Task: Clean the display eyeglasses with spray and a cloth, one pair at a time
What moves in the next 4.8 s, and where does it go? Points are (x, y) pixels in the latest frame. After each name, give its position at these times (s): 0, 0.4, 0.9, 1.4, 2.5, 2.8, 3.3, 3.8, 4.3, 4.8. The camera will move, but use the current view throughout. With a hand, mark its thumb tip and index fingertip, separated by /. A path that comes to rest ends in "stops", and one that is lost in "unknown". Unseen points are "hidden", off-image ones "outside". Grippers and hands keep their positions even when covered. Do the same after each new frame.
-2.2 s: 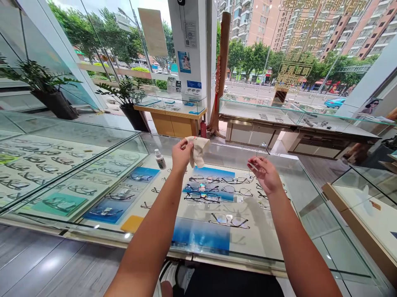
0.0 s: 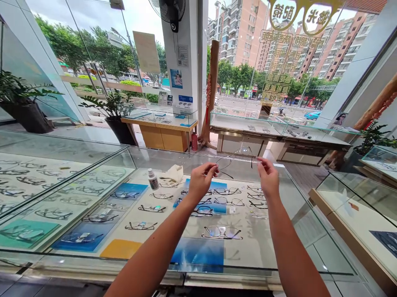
thin-framed eyeglasses with tag: (236, 162) (229, 162) (238, 139) (247, 143) (241, 139) (242, 140) (244, 140) (246, 144) (247, 144) (242, 142)
left hand: (217, 168)/(218, 171) (212, 164)/(212, 166) (216, 131)/(215, 131) (216, 140)/(215, 134) (215, 133)/(214, 131) (216, 133)/(214, 131) (213, 138)/(212, 132) (217, 147)/(221, 140) (215, 147)/(216, 140) (210, 139)/(211, 136)

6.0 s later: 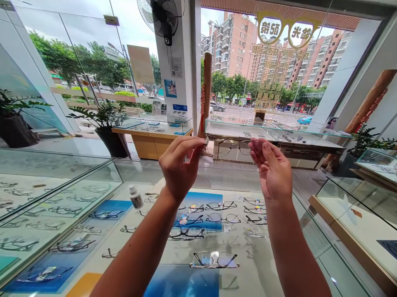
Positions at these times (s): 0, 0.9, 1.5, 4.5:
thin-framed eyeglasses with tag: (231, 148) (224, 171) (225, 180) hidden
left hand: (202, 146)/(205, 145) (212, 156)/(213, 158) (219, 157)/(215, 156) (221, 233)/(225, 234)
right hand: (265, 143)/(259, 140) (231, 170)/(231, 171) (228, 178)/(231, 180) unknown

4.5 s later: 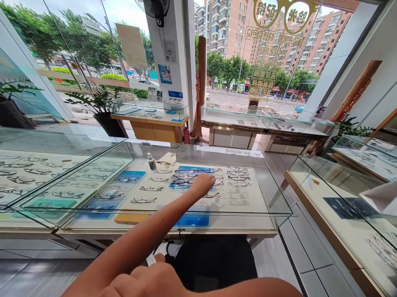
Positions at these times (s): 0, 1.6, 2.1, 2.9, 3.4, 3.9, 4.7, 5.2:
round wire-framed eyeglasses with tag: (210, 176) (210, 176) (214, 176) (205, 150) (207, 156) (208, 154) (210, 154) (207, 153)

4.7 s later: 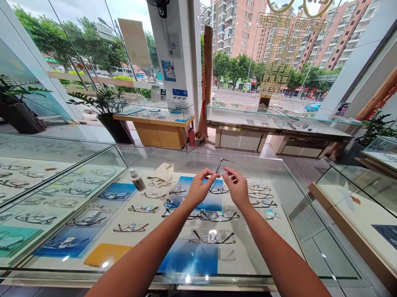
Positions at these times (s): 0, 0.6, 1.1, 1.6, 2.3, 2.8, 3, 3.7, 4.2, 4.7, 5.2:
small spray bottle: (138, 180) (138, 180) (138, 180) (138, 180) (138, 180) (134, 175) (132, 172) (162, 162) (199, 141) (192, 140) (195, 149)
round wire-framed eyeglasses with tag: (222, 169) (216, 167) (211, 166) (216, 168) (220, 169) (232, 168) (233, 167) (237, 164) (244, 162) (240, 150) (217, 151)
left hand: (218, 175)/(217, 178) (212, 170)/(210, 174) (212, 170)/(209, 173) (217, 174)/(216, 176) (212, 172)/(215, 174) (141, 167)/(123, 159) (141, 176)/(133, 165) (170, 156)/(160, 156) (199, 128)/(211, 140) (193, 129)/(199, 153) (203, 135)/(198, 155)
right hand: (224, 174)/(223, 171) (234, 170)/(233, 173) (232, 173)/(236, 170) (214, 186)/(215, 173) (220, 179)/(218, 178) (228, 176)/(226, 177) (230, 175)/(227, 176) (236, 170)/(232, 171) (240, 167)/(236, 169) (236, 141)/(233, 146) (218, 149)/(214, 156)

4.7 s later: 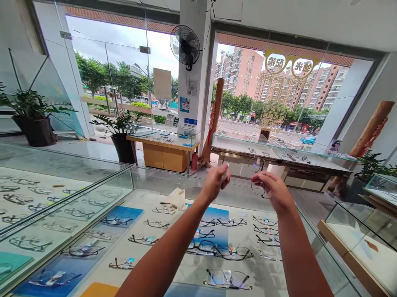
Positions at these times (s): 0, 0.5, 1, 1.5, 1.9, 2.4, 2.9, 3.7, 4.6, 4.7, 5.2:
beige cleaning cloth: (174, 199) (174, 199) (174, 199) (174, 199) (174, 199) (174, 199) (174, 199) (174, 199) (179, 199) (179, 199) (187, 190)
small spray bottle: (225, 172) (226, 177) (227, 176) (237, 181) (205, 155) (158, 181) (156, 186) (162, 184) stops
round wire-framed eyeglasses with tag: (257, 181) (241, 181) (240, 180) (250, 175) stops
left hand: (227, 163)/(226, 182) (230, 167)/(222, 183) (227, 166)/(222, 184) (241, 175)/(229, 190) (193, 153)/(193, 159) (157, 186)/(152, 180) (155, 190)/(143, 183) (170, 195)/(166, 199) (177, 197)/(167, 200) (176, 197)/(167, 200) (183, 173)/(179, 180)
right hand: (257, 174)/(253, 178) (245, 180)/(240, 186) (244, 179)/(240, 185) (252, 171)/(250, 173) (253, 171)/(251, 172) (253, 172)/(252, 173) (251, 173)/(250, 174) (250, 173)/(248, 175) (248, 174)/(246, 176) (248, 174)/(245, 176) (250, 172)/(246, 175)

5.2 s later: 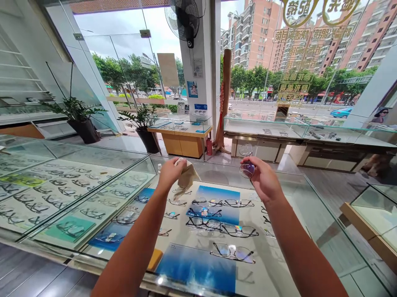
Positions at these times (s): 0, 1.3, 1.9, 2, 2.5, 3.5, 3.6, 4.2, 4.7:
beige cleaning cloth: (187, 176) (227, 173) (220, 171) (218, 171) (224, 177) (235, 154) (235, 154) (235, 158) (232, 155)
round wire-framed eyeglasses with tag: (247, 161) (240, 166) (238, 168) (237, 169) (236, 170) (238, 166) (238, 166) (236, 171) (242, 166)
left hand: (186, 160)/(184, 166) (233, 153)/(226, 164) (229, 151)/(222, 162) (230, 152)/(221, 163) (231, 154)/(226, 164) (236, 154)/(238, 157) (237, 155)/(239, 157) (234, 151)/(238, 161) (227, 149)/(238, 154)
right hand: (250, 157)/(245, 160) (239, 163)/(235, 169) (238, 166)/(233, 171) (236, 167)/(232, 173) (233, 169)/(231, 175) (239, 164)/(235, 170) (239, 164)/(235, 170) (234, 170)/(231, 176) (243, 163)/(239, 170)

